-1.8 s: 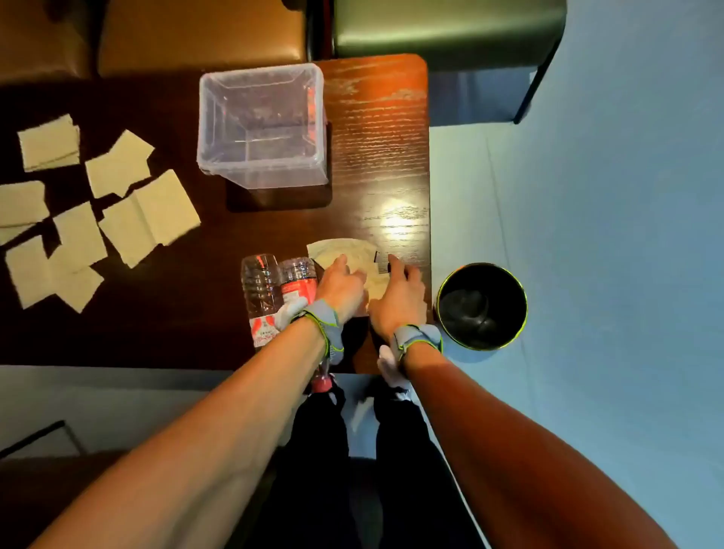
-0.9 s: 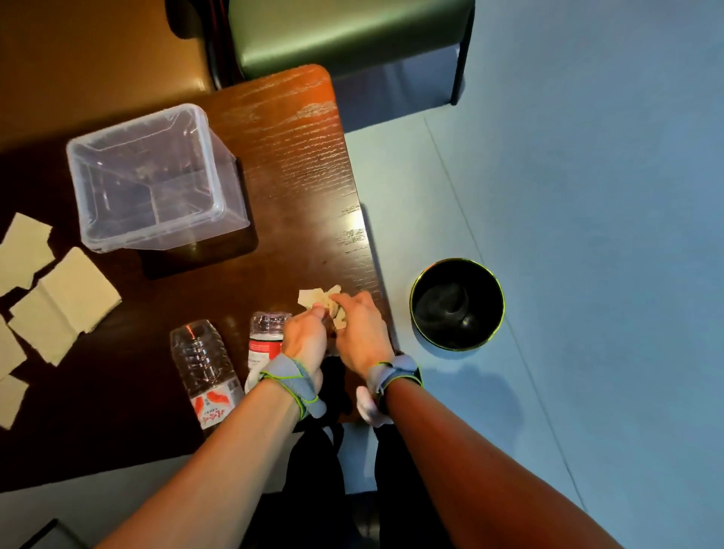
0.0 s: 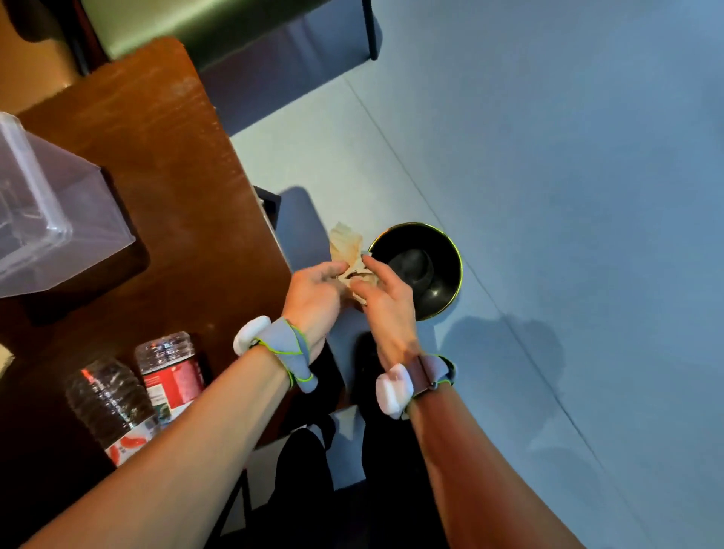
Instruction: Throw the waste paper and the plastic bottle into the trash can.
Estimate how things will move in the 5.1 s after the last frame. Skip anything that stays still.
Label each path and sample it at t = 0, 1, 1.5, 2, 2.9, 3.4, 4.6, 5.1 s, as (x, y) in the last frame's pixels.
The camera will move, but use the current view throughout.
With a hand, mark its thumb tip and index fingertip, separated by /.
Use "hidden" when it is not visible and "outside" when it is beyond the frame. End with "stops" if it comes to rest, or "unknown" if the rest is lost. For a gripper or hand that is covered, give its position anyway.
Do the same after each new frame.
crumpled waste paper: (351, 258) (410, 260) (366, 274) hidden hidden hidden hidden hidden
plastic bottle with white cap: (113, 414) (113, 414) (113, 414) (113, 414) (124, 426) (110, 410) (356, 301) (403, 289)
plastic bottle with red cap: (172, 379) (172, 379) (172, 379) (172, 379) (160, 402) (164, 394) (401, 309) (431, 300)
left hand: (344, 292)/(352, 272) (407, 287)/(408, 267) (312, 322)/(324, 291) (66, 452)/(61, 414) (98, 405)/(103, 393) (93, 393)/(116, 388) (349, 284)/(335, 263) (403, 286)/(404, 282)
right hand: (350, 287)/(354, 259) (436, 294)/(434, 293) (379, 291)/(387, 274) (147, 388)/(197, 344) (119, 388)/(168, 328) (147, 403)/(167, 343) (400, 296)/(423, 275) (425, 284)/(444, 283)

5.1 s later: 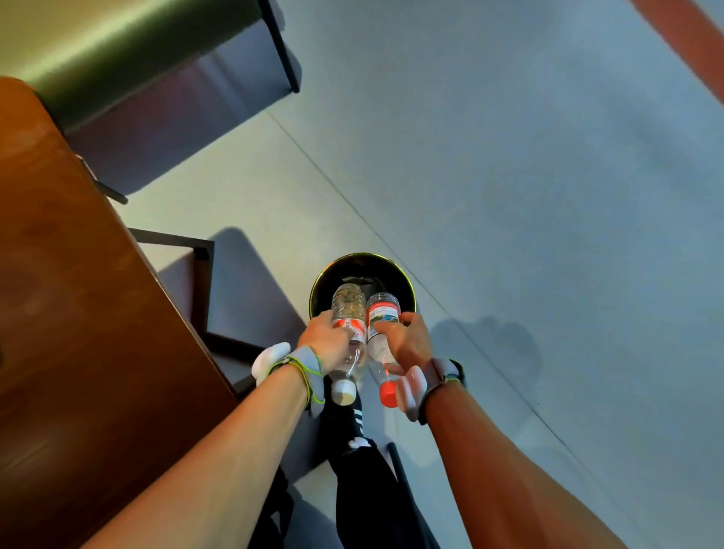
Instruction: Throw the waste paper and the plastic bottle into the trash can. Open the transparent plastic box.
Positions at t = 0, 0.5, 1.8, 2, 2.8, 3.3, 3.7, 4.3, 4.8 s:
plastic bottle with white cap: (348, 334) (338, 309) hidden hidden hidden hidden hidden hidden hidden
plastic bottle with red cap: (384, 340) (366, 310) hidden hidden hidden hidden hidden hidden hidden
left hand: (348, 331)/(350, 326) (345, 338)/(351, 339) outside outside outside outside outside outside outside
right hand: (374, 323)/(395, 317) (378, 320)/(382, 323) outside outside outside outside outside outside outside

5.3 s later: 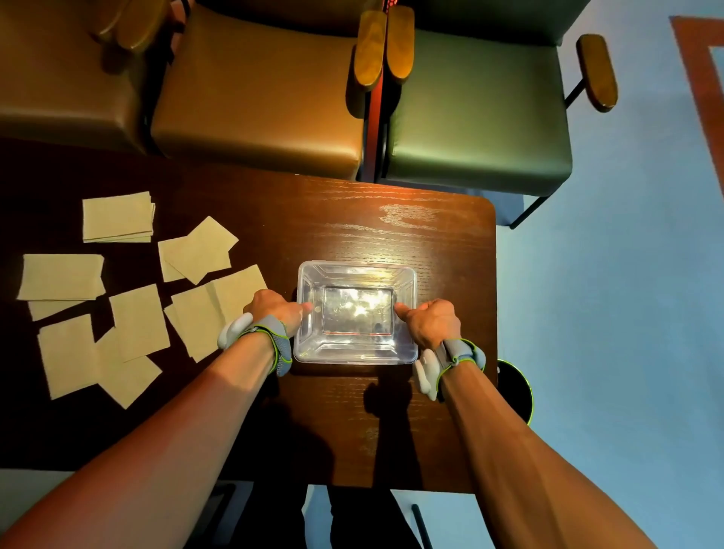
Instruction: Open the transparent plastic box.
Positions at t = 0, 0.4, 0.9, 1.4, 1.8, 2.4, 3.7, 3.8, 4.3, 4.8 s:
transparent plastic lid: (356, 312) (354, 312) (354, 306) (362, 302) (370, 302) (378, 217) (359, 230) stops
left hand: (314, 303)/(288, 318) (315, 306)/(294, 314) (316, 288)/(296, 297) (333, 300)/(318, 281) (340, 297)/(344, 287) (319, 227)/(319, 220) (317, 233)/(318, 220) (319, 233)/(318, 220) (304, 233)/(296, 230) (194, 288)/(197, 288)
right hand: (394, 302)/(415, 317) (391, 302)/(413, 320) (401, 301)/(413, 314) (412, 294)/(412, 300) (412, 295)/(412, 290) (435, 235)/(437, 221) (407, 246)/(400, 240) (407, 245)/(400, 240) (413, 244)/(413, 237) (311, 241)/(311, 216)

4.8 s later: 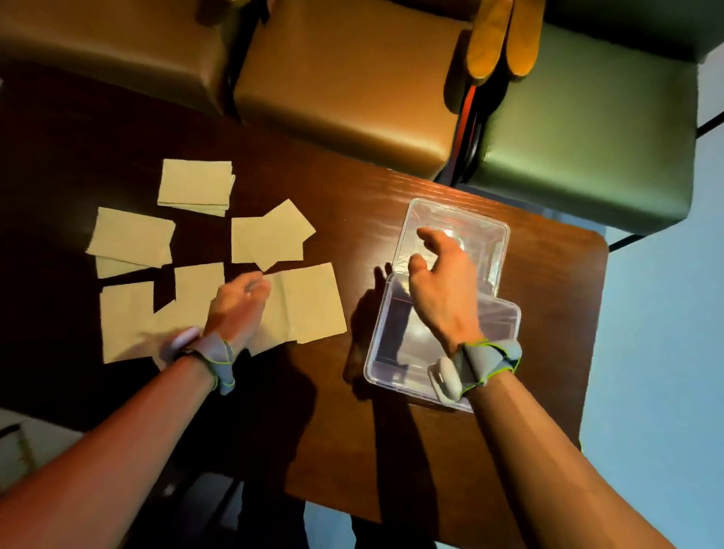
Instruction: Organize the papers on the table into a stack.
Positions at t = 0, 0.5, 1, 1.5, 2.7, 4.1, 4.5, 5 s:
stack of beige papers: (309, 302) (309, 302) (305, 305) (290, 300) (304, 306) (270, 334) (268, 331) (265, 327)
beige paper napkin: (267, 323) (267, 323) (267, 323) (244, 307) (258, 333) hidden hidden hidden
left hand: (270, 283)/(267, 280) (245, 337)/(239, 321) (257, 348)/(266, 332) (242, 336)/(258, 311) (247, 337)/(247, 315) (251, 334)/(256, 333) (246, 338)/(244, 326) (240, 340)/(247, 317)
right hand: (416, 259)/(417, 228) (313, 295)/(330, 290) (300, 315)/(334, 304) (270, 313)/(296, 306) (308, 312)/(310, 298) (272, 334)/(286, 313) (268, 335)/(283, 300) (268, 341)/(260, 313)

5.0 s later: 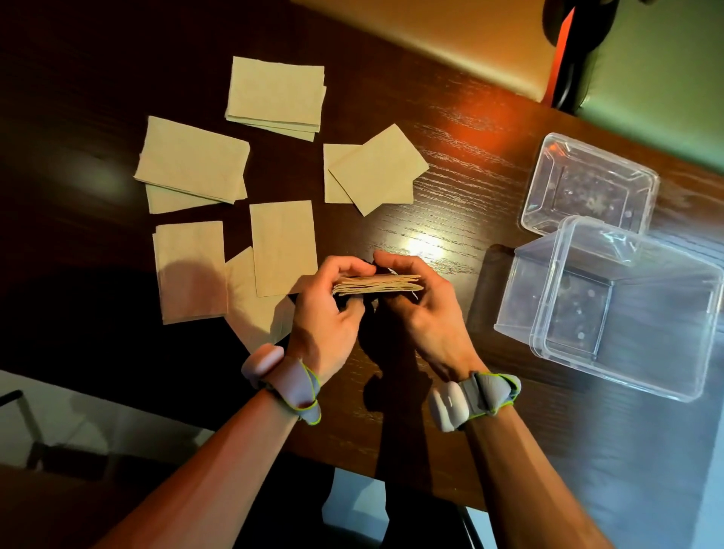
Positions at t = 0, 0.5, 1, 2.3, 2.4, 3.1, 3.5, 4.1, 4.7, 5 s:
stack of beige papers: (378, 284) (373, 284) (370, 282) (281, 244) (285, 242) (317, 245) (321, 247) (240, 257) (189, 262) (186, 260)
left hand: (354, 299)/(368, 269) (355, 298)/(367, 272) (352, 296)/(366, 279) (267, 245)/(270, 234) (268, 248)/(273, 236) (303, 258)/(299, 231) (304, 262)/(307, 234) (225, 259)/(221, 239) (173, 260)/(168, 245) (164, 255)/(170, 251)
right hand: (390, 301)/(379, 266) (379, 301)/(378, 259) (379, 288)/(377, 279) (308, 248)/(311, 242) (305, 249)/(312, 240) (335, 261)/(323, 225) (338, 268)/(325, 225) (263, 255)/(265, 257) (199, 260)/(215, 259) (199, 258)/(217, 256)

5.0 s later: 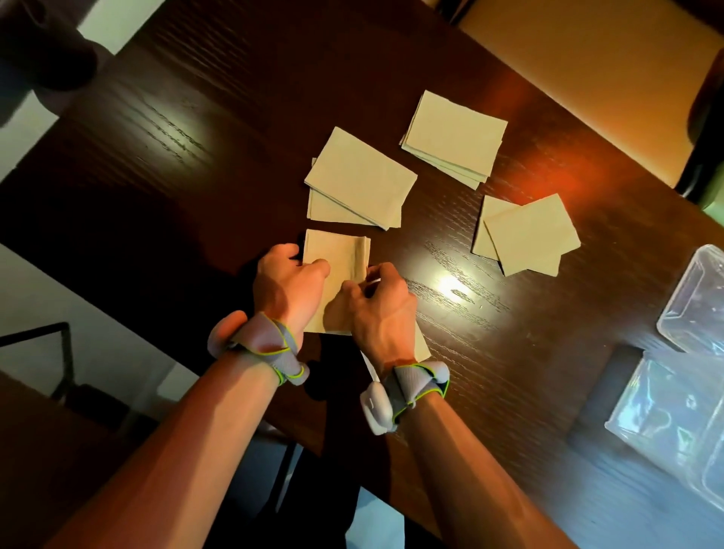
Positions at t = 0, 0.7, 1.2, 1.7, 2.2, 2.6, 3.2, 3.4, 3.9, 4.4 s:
stack of beige papers: (336, 275) (332, 276) (372, 306) (374, 312) (372, 304) (388, 313) (379, 310) (380, 310) (385, 313) (446, 320)
left hand: (327, 268)/(322, 261) (320, 285)/(322, 268) (358, 314)/(362, 302) (368, 327)/(365, 289) (365, 318)/(366, 291) (372, 326)/(393, 313) (364, 326)/(361, 325) (367, 322)/(339, 304) (386, 325)/(381, 309) (436, 337)/(435, 319)
right hand: (348, 277)/(360, 277) (345, 298)/(364, 248) (394, 308)/(380, 290) (387, 324)/(387, 281) (400, 302)/(398, 293) (409, 297)/(407, 287) (400, 302)/(417, 286) (395, 305)/(412, 286) (396, 320)/(414, 290) (465, 334)/(464, 285)

